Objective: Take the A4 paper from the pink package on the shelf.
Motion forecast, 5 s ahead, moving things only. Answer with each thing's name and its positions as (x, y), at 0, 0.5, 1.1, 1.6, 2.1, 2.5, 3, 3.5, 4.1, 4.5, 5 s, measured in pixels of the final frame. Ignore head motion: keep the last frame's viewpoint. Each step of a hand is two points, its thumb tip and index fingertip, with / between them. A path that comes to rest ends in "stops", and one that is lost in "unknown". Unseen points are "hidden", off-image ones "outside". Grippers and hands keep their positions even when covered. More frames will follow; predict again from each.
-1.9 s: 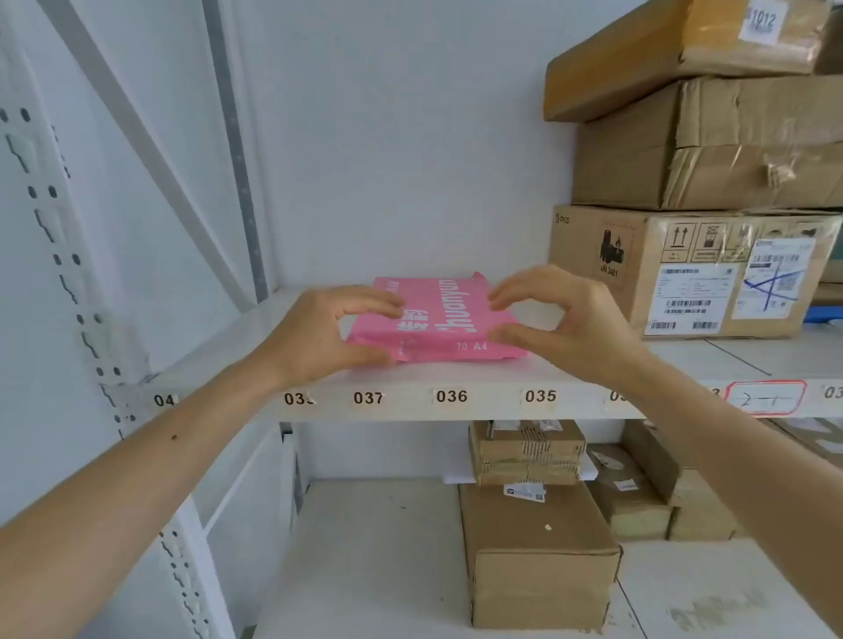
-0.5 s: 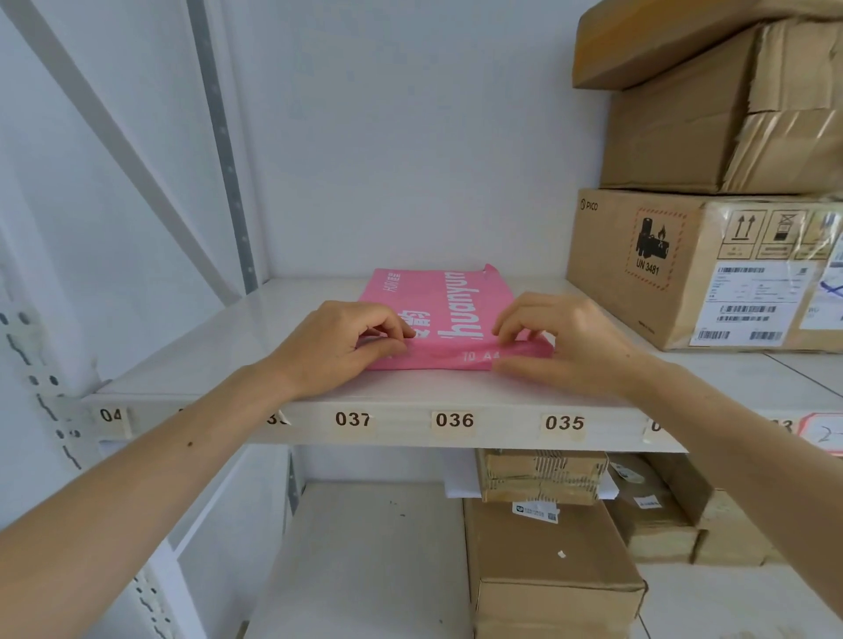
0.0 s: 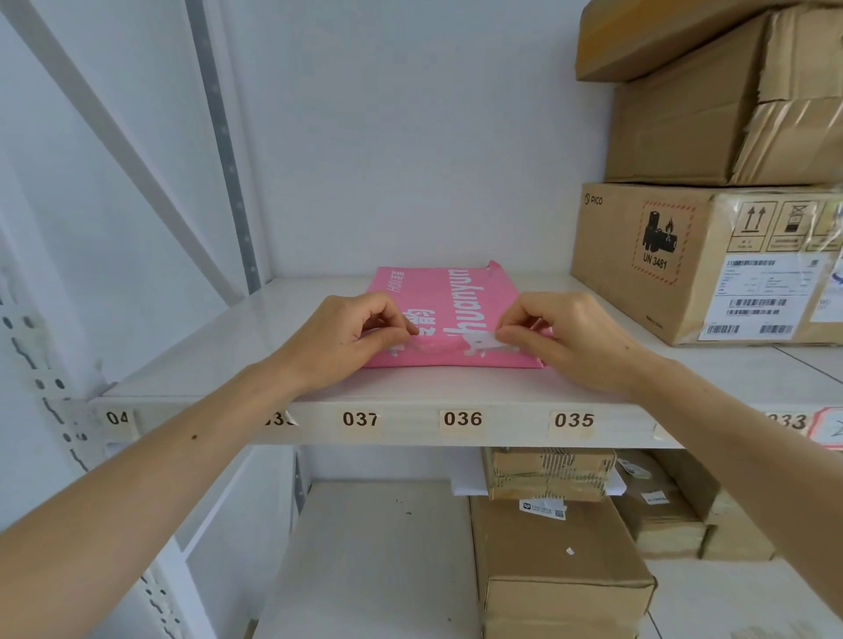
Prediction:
stack of white A4 sheets: hidden hidden hidden (441, 343) (441, 343) (437, 340) (436, 338) (436, 351) (412, 384) (438, 433) (466, 471)
left hand: (404, 334)/(400, 339) (405, 315)/(410, 308) (431, 321)/(447, 313) (438, 364)/(448, 313) (441, 383)/(451, 303) (441, 383)/(451, 304) (442, 384)/(451, 303) (444, 382)/(451, 317) (353, 328)/(360, 311) (337, 396)/(363, 422) (363, 457)/(375, 456)
right hand: (502, 330)/(505, 334) (507, 311)/(519, 321) (483, 343)/(478, 334) (479, 354)/(475, 373) (461, 351)/(464, 343) (463, 341)/(465, 336) (472, 329)/(481, 338) (480, 343)/(491, 352) (487, 395)/(494, 401) (508, 492)/(509, 488) (557, 474)/(548, 419)

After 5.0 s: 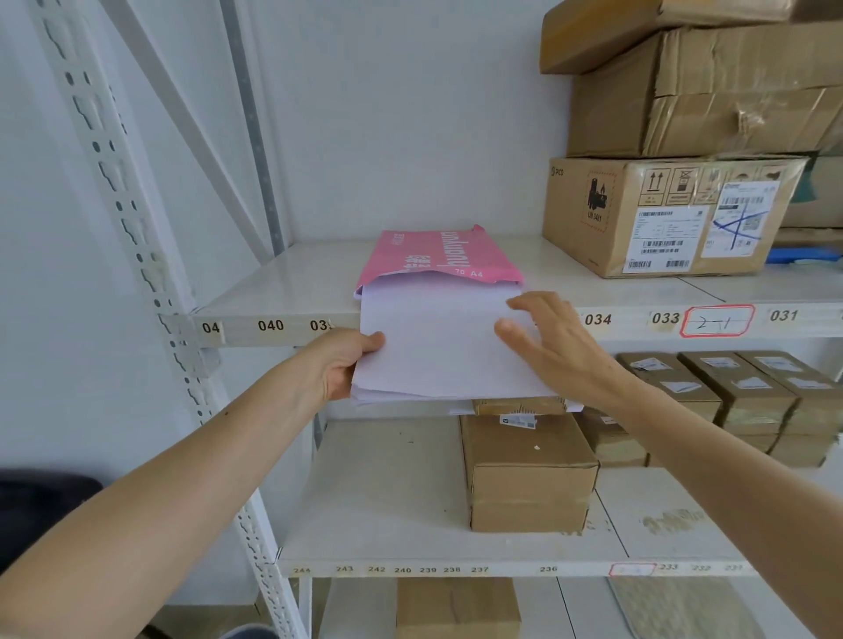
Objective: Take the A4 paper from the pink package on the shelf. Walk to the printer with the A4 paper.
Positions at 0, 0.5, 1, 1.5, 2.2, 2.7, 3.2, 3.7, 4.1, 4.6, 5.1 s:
stack of white A4 sheets: (450, 333) (454, 364) (454, 421) (526, 387) outside outside outside outside outside outside hidden
left hand: (385, 343)/(391, 349) (383, 373)/(391, 374) (378, 447)/(390, 451) (433, 406)/(443, 413) (712, 419)/(717, 424) outside outside outside outside outside outside
right hand: (499, 321)/(503, 311) (510, 348)/(512, 358) (526, 416)/(518, 414) (608, 401)/(593, 394) outside outside outside outside outside unknown

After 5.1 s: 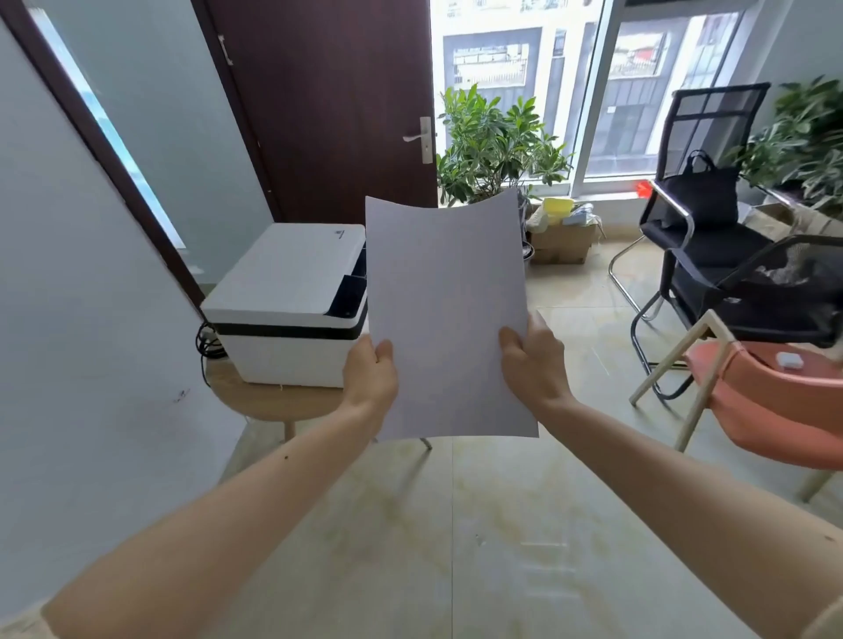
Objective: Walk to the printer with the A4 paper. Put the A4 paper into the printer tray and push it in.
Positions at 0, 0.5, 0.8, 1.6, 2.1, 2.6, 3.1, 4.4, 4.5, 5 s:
stack of white A4 sheets: (449, 319) (460, 252) (454, 228) (425, 207) (379, 201) (362, 205) (379, 229) (435, 319) (430, 319) (417, 320)
left hand: (383, 340)/(396, 344) (415, 271)/(423, 273) (415, 247)/(422, 246) (406, 229)/(408, 230) (365, 220)/(363, 231) (363, 231)/(368, 236) (400, 256)/(397, 261) (444, 336)/(445, 349) (440, 338)/(441, 349) (435, 341)/(435, 346)
right hand: (512, 331)/(503, 323) (507, 255)/(500, 251) (495, 229)/(488, 226) (455, 201)/(455, 203) (406, 190)/(402, 194) (379, 192)/(374, 194) (384, 213)/(385, 215) (438, 299)/(443, 303) (441, 300)/(443, 293) (422, 303)/(423, 302)

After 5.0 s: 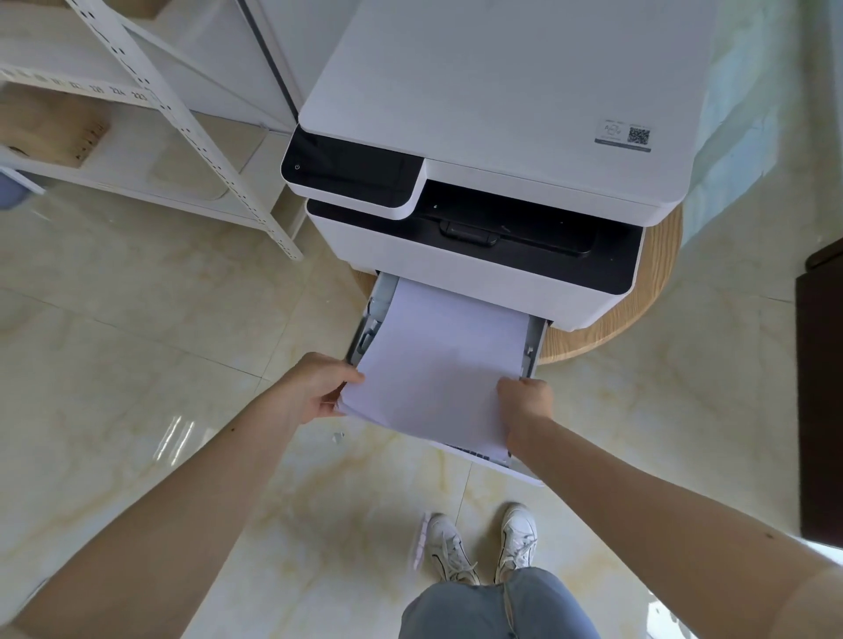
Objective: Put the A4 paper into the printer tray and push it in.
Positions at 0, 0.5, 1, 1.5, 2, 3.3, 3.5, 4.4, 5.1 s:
left hand: (362, 383)/(363, 382) (371, 353)/(364, 348) (362, 370)/(360, 356) (364, 375)/(366, 371) (418, 460)/(418, 418) (403, 450)/(398, 415) (410, 440)/(405, 404) (361, 343)/(358, 336) (365, 346)/(373, 350)
right hand: (503, 393)/(496, 392) (502, 408)/(503, 406) (510, 412)/(502, 422) (507, 408)/(501, 413) (508, 409)/(502, 414) (499, 409)/(515, 402) (499, 409)/(515, 401) (510, 385)/(515, 383) (506, 382)/(513, 379)

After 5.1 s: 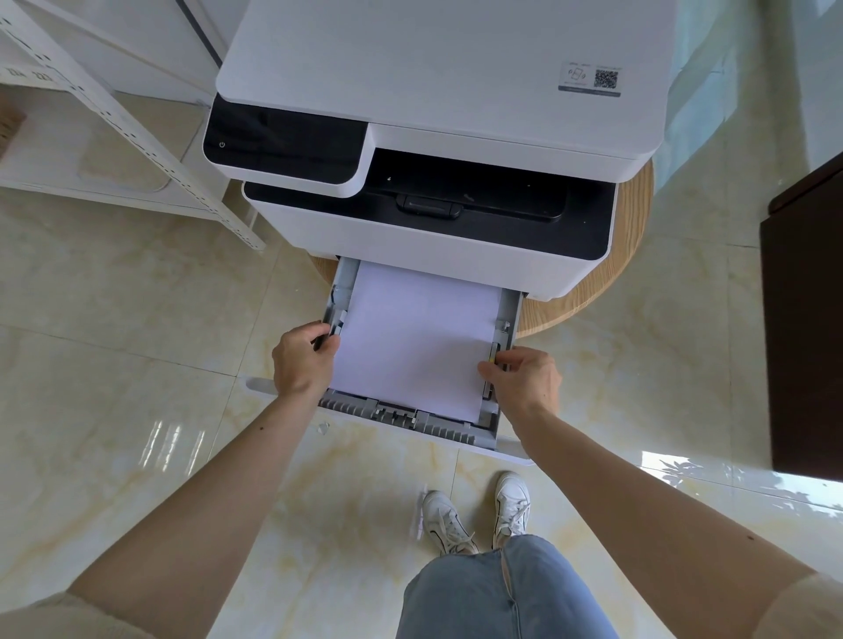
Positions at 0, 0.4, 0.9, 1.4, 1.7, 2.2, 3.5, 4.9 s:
stack of white A4 sheets: (416, 340) (416, 340) (414, 340) (417, 337) (419, 316) (425, 293) (425, 278) hidden
printer paper tray: (415, 352) (415, 352) (411, 353) (414, 348) (417, 329) (422, 304) (424, 289) (405, 276)
left hand: (332, 338)/(341, 342) (348, 349)/(337, 335) (344, 422)/(321, 336) (345, 408)/(325, 328) (354, 371)/(333, 302) (366, 327)/(317, 283) (348, 283)/(285, 224) (341, 254)/(284, 221)
right hand: (485, 361)/(492, 356) (460, 387)/(494, 356) (455, 462)/(498, 367) (462, 449)/(501, 359) (468, 414)/(504, 338) (475, 355)/(534, 307) (491, 312)/(572, 270) (500, 293)/(571, 272)

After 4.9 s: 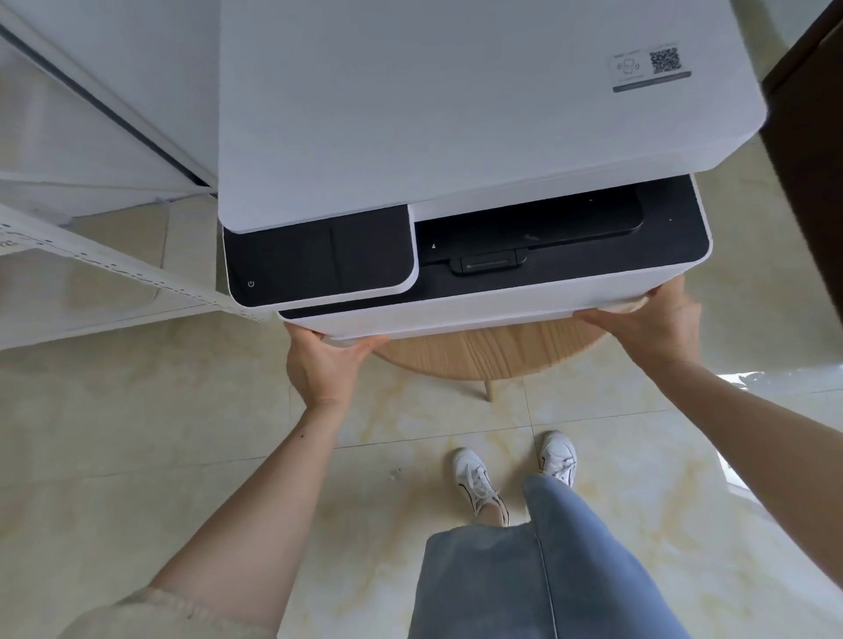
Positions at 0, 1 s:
left hand: (389, 330)/(314, 314) (328, 334)/(320, 339)
right hand: (573, 312)/(637, 262) (643, 295)/(650, 291)

